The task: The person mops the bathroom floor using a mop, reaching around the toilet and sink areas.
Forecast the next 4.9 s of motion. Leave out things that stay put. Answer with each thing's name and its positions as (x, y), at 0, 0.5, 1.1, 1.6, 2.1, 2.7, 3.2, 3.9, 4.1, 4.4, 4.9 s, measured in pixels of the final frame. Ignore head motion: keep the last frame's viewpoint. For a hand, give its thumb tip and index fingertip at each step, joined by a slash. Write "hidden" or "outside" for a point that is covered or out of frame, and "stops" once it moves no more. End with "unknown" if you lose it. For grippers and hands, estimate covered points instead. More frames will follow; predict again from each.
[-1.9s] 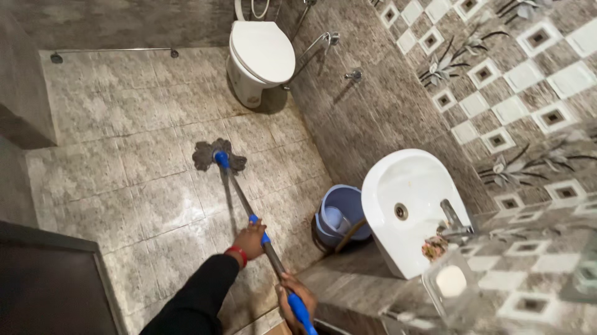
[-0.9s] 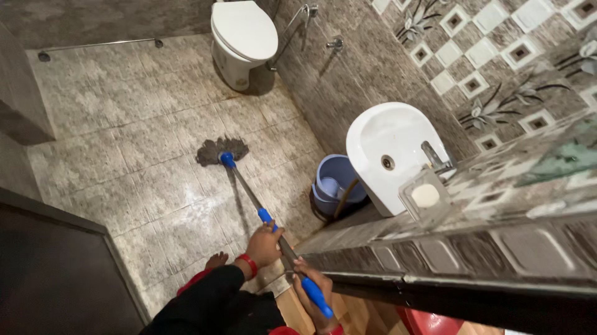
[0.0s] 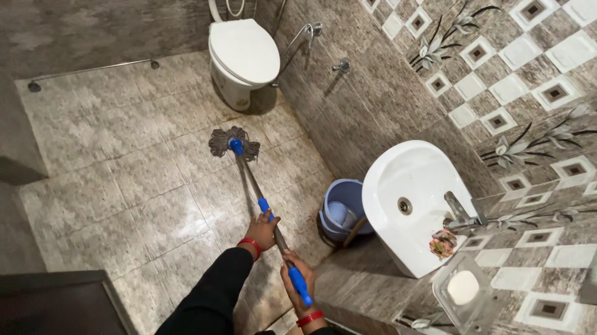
string mop with blue and steel handle: (262, 203) (269, 241) (235, 276) (210, 239) (237, 176) (248, 164) (210, 245) (252, 167) (260, 159) (247, 181) (228, 230)
left hand: (276, 236)/(278, 218) (291, 268)/(285, 248) (238, 334)/(231, 318) (186, 311)/(180, 306) (220, 240)/(218, 235) (243, 224)/(240, 216) outside (256, 216)/(248, 202) (265, 205)/(258, 194) (243, 240)/(238, 229) (225, 310)/(222, 293)
right hand: (285, 265)/(286, 257) (291, 315)/(292, 300) outside/(225, 306) (193, 276)/(190, 269) (226, 205)/(222, 201) (241, 189)/(237, 188) (194, 278)/(190, 273) (243, 187)/(240, 186) (253, 176)/(248, 174) (237, 202)/(234, 197) (219, 251)/(216, 248)

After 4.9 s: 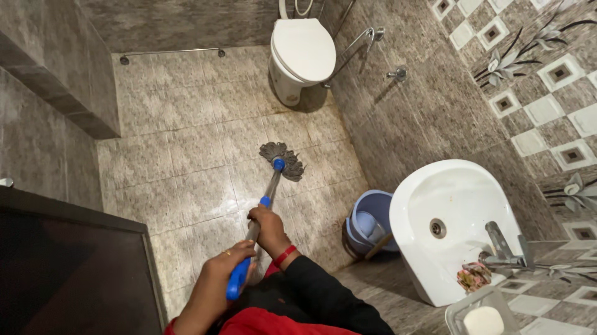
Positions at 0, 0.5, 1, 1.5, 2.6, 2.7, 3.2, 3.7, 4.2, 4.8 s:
string mop with blue and steel handle: (265, 201) (298, 158) (290, 161) (239, 217) (240, 145) (235, 157) (220, 202) (209, 144) (207, 146) (176, 201)
left hand: (252, 266)/(253, 251) (299, 209)/(300, 198) (282, 215)/(280, 203) (241, 291)/(236, 278) (248, 194)/(243, 184) (245, 210)/(237, 197) (239, 261)/(229, 251) (222, 192)/(213, 182) (221, 198)/(213, 187) (185, 262)/(176, 247)
right hand: (252, 221)/(250, 217) (291, 176)/(287, 175) (279, 183)/(276, 179) (233, 243)/(227, 239) (238, 172)/(233, 168) (233, 183)/(227, 180) (221, 226)/(216, 224) (212, 172)/(207, 170) (212, 176)/(205, 172) (180, 227)/(176, 225)

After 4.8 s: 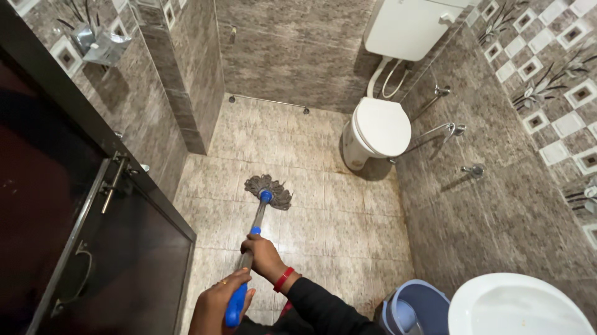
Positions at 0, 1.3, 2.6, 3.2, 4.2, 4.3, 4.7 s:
string mop with blue and steel handle: (256, 230) (246, 214) (256, 173) (238, 228) (261, 173) (259, 177) (248, 213)
left hand: (252, 290)/(249, 273) (239, 283)/(234, 266) (266, 223)/(263, 213) (230, 299)/(228, 280) (267, 220)/(263, 210) (265, 227)/(261, 216) (235, 279)/(234, 261)
right hand: (247, 254)/(244, 250) (239, 242)/(235, 238) (257, 200)/(252, 197) (232, 256)/(227, 253) (259, 199)/(254, 195) (257, 202)/(252, 199) (241, 236)/(237, 235)

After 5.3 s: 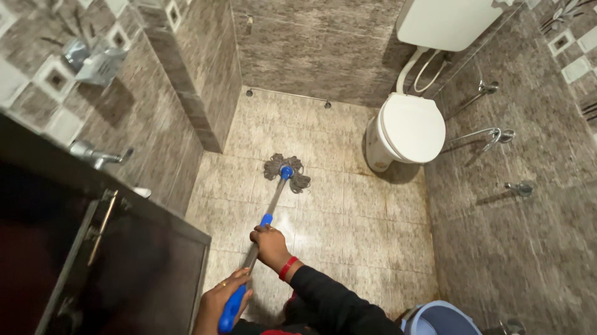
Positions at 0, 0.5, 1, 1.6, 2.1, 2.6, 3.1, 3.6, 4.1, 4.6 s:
string mop with blue and steel handle: (267, 220) (291, 192) (276, 241) (284, 223) (302, 198) (290, 241) (286, 237) (312, 205) (300, 239) (292, 250)
left hand: (250, 291)/(247, 277) (289, 256)/(287, 242) (252, 323)/(253, 302) (264, 291)/(265, 276) (295, 260)/(295, 246) (263, 320)/(266, 301) (256, 305)/(259, 290) (295, 265)/(296, 252) (277, 314)/(278, 298) (265, 320)/(267, 304)
right hand: (257, 245)/(255, 241) (285, 216)/(281, 210) (263, 264)/(262, 258) (272, 244)/(270, 241) (293, 220)/(290, 215) (275, 261)/(273, 254) (271, 258)/(269, 252) (300, 227)/(297, 220) (286, 258)/(283, 252) (278, 270)/(276, 266)

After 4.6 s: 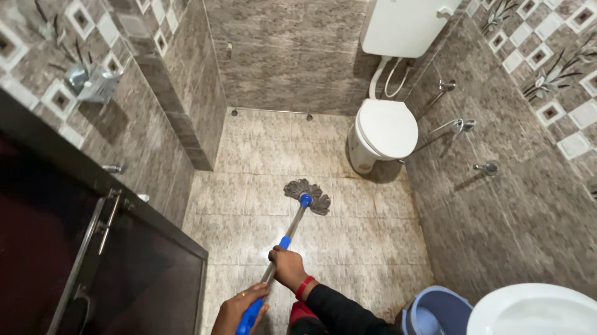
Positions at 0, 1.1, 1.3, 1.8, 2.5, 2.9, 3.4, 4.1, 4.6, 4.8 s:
string mop with blue and steel handle: (285, 242) (294, 226) (284, 238) (293, 239) (315, 217) (296, 242) (294, 243) (317, 215) (300, 242) (295, 244)
left hand: (265, 306)/(266, 291) (272, 289)/(275, 275) (257, 305)/(259, 291) (275, 301)/(275, 290) (303, 275)/(305, 262) (277, 307)/(280, 290) (275, 300)/(277, 289) (305, 272)/(307, 259) (277, 305)/(281, 291) (273, 308)/(276, 294)
right hand: (275, 264)/(272, 260) (284, 249)/(280, 241) (272, 259)/(269, 252) (282, 260)/(280, 256) (307, 237)/(303, 232) (286, 262)/(282, 257) (282, 261)/(280, 258) (309, 237)/(304, 231) (289, 261)/(286, 256) (285, 264)/(281, 258)

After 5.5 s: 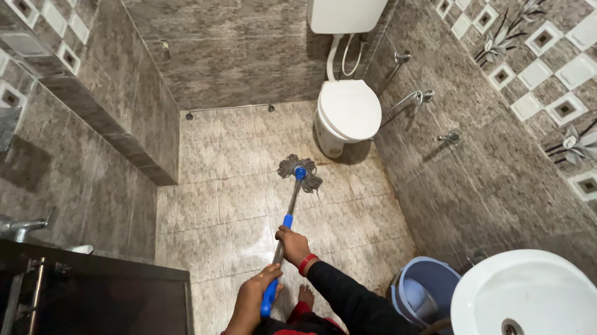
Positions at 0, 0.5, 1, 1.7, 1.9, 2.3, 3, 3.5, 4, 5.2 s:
string mop with blue and steel handle: (288, 221) (284, 242) (273, 260) (300, 219) (299, 226) (277, 271) (293, 232) (295, 225) (278, 277) (282, 228)
left hand: (279, 286)/(279, 273) (272, 314)/(272, 301) (256, 334)/(257, 323) (298, 283)/(298, 270) (299, 298)/(298, 282) outside (288, 300)/(290, 288) (286, 301)/(296, 288) outside (281, 302)/(283, 289)
right hand: (283, 243)/(278, 238) (277, 263)/(272, 257) (264, 282)/(260, 278) (297, 240)/(290, 234) (289, 251)/(288, 240) (262, 292)/(264, 284) (286, 253)/(282, 249) (292, 248)/(284, 244) (271, 299)/(265, 295) (279, 251)/(272, 247)

